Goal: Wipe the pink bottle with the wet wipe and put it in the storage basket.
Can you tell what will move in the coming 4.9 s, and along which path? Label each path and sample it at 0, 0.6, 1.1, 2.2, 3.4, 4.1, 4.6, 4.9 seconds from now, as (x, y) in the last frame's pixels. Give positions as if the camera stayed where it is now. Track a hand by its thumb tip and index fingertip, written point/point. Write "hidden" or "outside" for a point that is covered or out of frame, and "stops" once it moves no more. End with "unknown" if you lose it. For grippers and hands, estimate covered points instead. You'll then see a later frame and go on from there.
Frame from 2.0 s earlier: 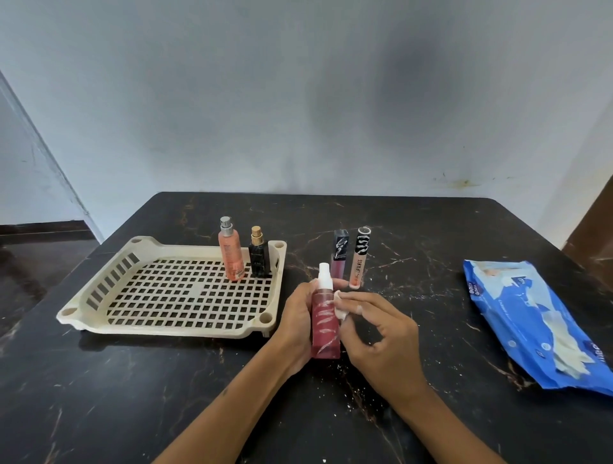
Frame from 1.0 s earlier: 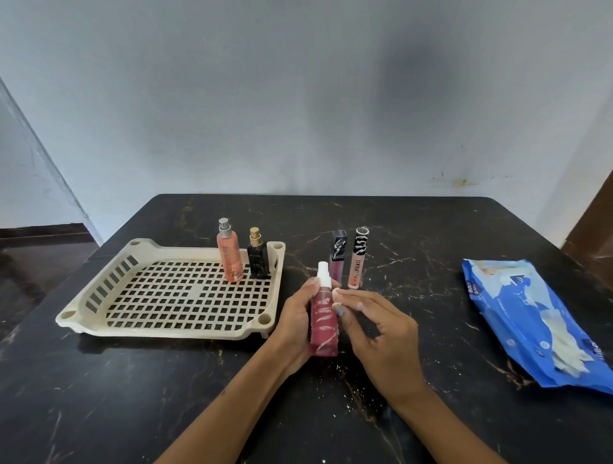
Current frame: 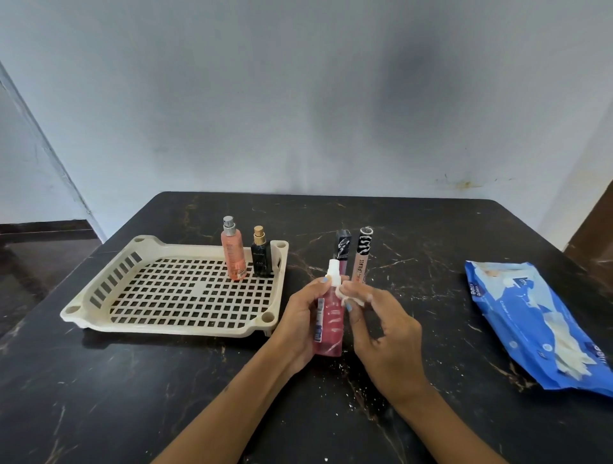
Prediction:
small white wet wipe: (347, 296) (344, 296) (330, 304) (330, 314) (334, 317) (323, 347) (324, 344) (329, 346)
left hand: (331, 282)/(352, 285) (332, 279)/(352, 284) (331, 278)/(353, 286) (334, 278)/(352, 290) (327, 276)/(345, 292) (322, 274)/(344, 290) (310, 277)/(336, 289) (310, 278)/(333, 290)
right hand: (352, 301)/(345, 285) (347, 302)/(342, 281) (341, 310)/(331, 295) (343, 323)/(331, 309) (343, 326)/(331, 311) (332, 358)/(320, 356) (325, 350)/(320, 352) (330, 351)/(327, 362)

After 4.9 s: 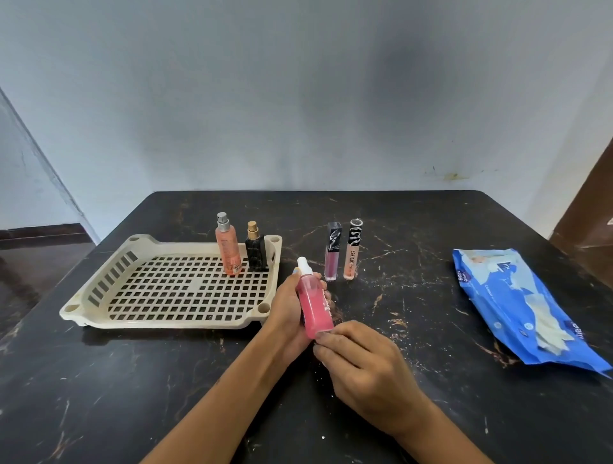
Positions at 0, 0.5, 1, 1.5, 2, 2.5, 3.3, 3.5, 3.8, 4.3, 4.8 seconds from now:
pink spray bottle with white cap: (313, 300) (320, 310) (322, 308) (316, 304) (335, 314) (335, 314) (343, 314) (342, 314) (334, 303) (321, 301) (324, 295)
small white wet wipe: (323, 333) (327, 314) (325, 323) (321, 335) (347, 301) (342, 309) (367, 298) (367, 301) (351, 301) (329, 331) (318, 327)
left hand: (304, 269)/(326, 281) (314, 273)/(339, 290) (317, 272)/(344, 287) (311, 270)/(337, 278) (344, 279)/(348, 289) (344, 282)/(355, 289) (354, 300)/(359, 290) (349, 296)/(359, 288) (324, 284)/(344, 282) (320, 266)/(344, 286) (309, 263)/(341, 279)
right hand: (324, 337)/(322, 348) (336, 319)/(326, 312) (334, 328)/(324, 323) (331, 342)/(325, 337) (354, 308)/(349, 296) (354, 312)/(344, 302) (370, 302)/(363, 292) (368, 305)/(361, 295) (356, 305)/(352, 298) (339, 333)/(329, 327) (327, 327)/(321, 318)

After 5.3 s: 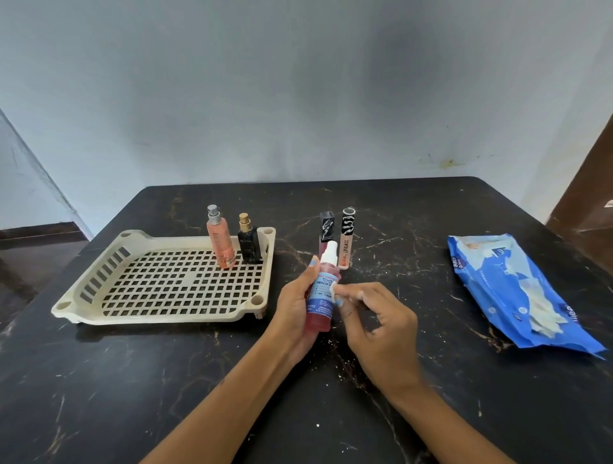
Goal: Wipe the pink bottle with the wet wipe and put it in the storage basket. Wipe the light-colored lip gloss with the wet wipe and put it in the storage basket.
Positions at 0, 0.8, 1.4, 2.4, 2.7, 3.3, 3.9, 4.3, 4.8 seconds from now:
pink spray bottle with white cap: (323, 290) (327, 295) (323, 296) (308, 290) (308, 290) (293, 274) (185, 248) (188, 242) (189, 242)
small white wet wipe: (336, 291) (342, 283) (333, 285) (309, 315) (314, 313) (320, 319) (313, 319) (317, 316) (316, 314)
left hand: (321, 260)/(339, 269) (326, 270)/(343, 275) (318, 268)/(343, 276) (303, 266)/(328, 277) (303, 263)/(329, 272) (305, 257)/(304, 237) (201, 245)/(190, 227) (202, 240)/(186, 217) (268, 192)/(243, 158)
right hand: (341, 296)/(336, 285) (351, 290)/(342, 274) (347, 301)/(334, 276) (309, 319)/(309, 324) (325, 314)/(314, 313) (324, 322)/(326, 328) (321, 319)/(307, 333) (313, 316)/(305, 318) (318, 327)/(319, 337)

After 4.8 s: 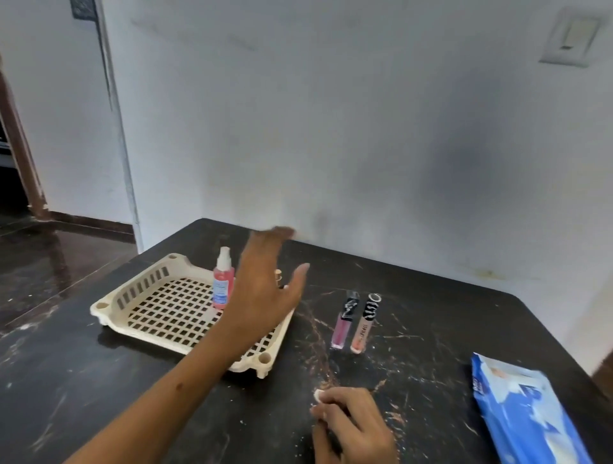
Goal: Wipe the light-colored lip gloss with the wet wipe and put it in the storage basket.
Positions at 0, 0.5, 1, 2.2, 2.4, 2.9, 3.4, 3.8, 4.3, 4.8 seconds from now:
small white wet wipe: (319, 395) (324, 395) (350, 417) (377, 358) (357, 345) (345, 354) (354, 345) (348, 344) (346, 357) (352, 343)
light peach lip gloss with black cap: (365, 323) (369, 328) (353, 354) (342, 390) (341, 387) (337, 383) (338, 386) (338, 377) (341, 376) (342, 379)
left hand: (308, 263)/(296, 229) (382, 293)/(388, 286) (350, 308)/(359, 305) (345, 391)/(354, 368) (343, 389)/(347, 341) (342, 383)/(349, 346) (341, 387)/(356, 352) (343, 377)/(355, 354) (345, 380)/(356, 361) (346, 383)/(354, 364)
right hand: (317, 410)/(315, 421) (328, 408)/(322, 414) (338, 416)/(322, 382) (368, 364)/(374, 347) (355, 347)/(354, 335) (350, 364)/(345, 348) (357, 356)/(350, 338) (354, 355)/(344, 338) (354, 360)/(346, 351) (360, 355)/(352, 338)

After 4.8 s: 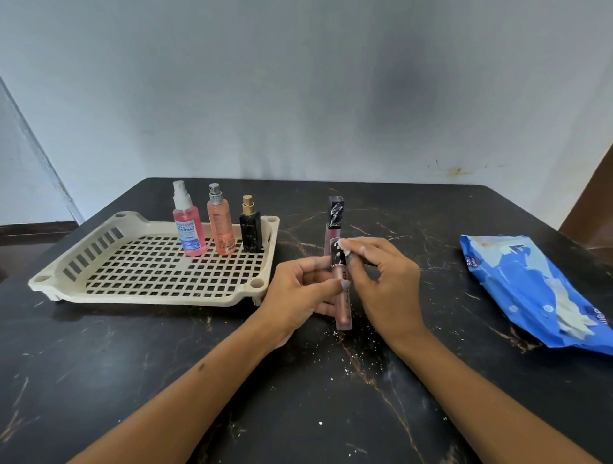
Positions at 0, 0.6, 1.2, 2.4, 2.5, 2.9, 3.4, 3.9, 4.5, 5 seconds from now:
small white wet wipe: (344, 246) (343, 248) (345, 261) (339, 247) (346, 249) (348, 251) (343, 259) (347, 242) (337, 265) (343, 252)
right hand: (355, 254)/(343, 241) (354, 255)/(342, 242) (349, 262)/(341, 257) (350, 256)/(339, 244) (357, 255)/(345, 246) (359, 254)/(348, 246) (352, 260)/(342, 254) (360, 253)/(348, 238) (348, 263)/(336, 258) (356, 255)/(345, 244)

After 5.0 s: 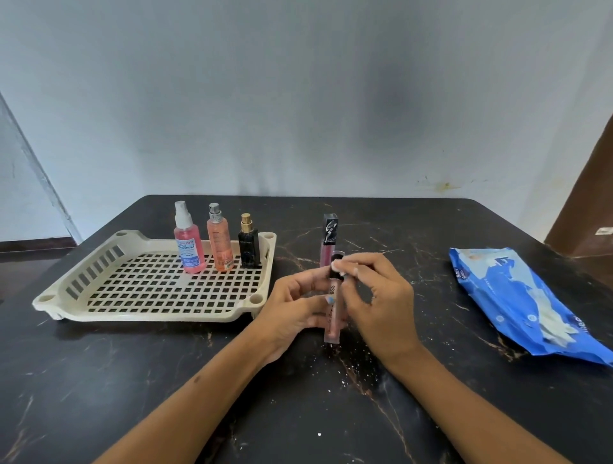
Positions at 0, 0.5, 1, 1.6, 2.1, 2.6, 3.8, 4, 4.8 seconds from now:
small white wet wipe: (338, 267) (324, 308) (345, 265) (309, 312) (350, 259) (333, 278) (315, 291) (313, 295) (324, 285)
light peach lip gloss with black cap: (335, 298) (325, 291) (338, 301) (302, 269) (332, 298) (327, 287) (177, 234) (170, 258) (169, 257)
left hand: (341, 299)/(347, 274) (320, 276)/(338, 283) (338, 293)/(348, 280) (308, 253)/(304, 241) (336, 281)/(357, 276) (340, 285)/(355, 277) (194, 239)/(187, 226) (190, 261)/(180, 245) (198, 258)/(142, 224)
right hand: (350, 270)/(340, 260) (331, 306)/(325, 309) (353, 274)/(344, 259) (325, 317)/(320, 320) (358, 266)/(350, 252) (340, 279)/(332, 271) (323, 297)/(311, 293) (323, 292)/(307, 293) (331, 281)/(320, 279)

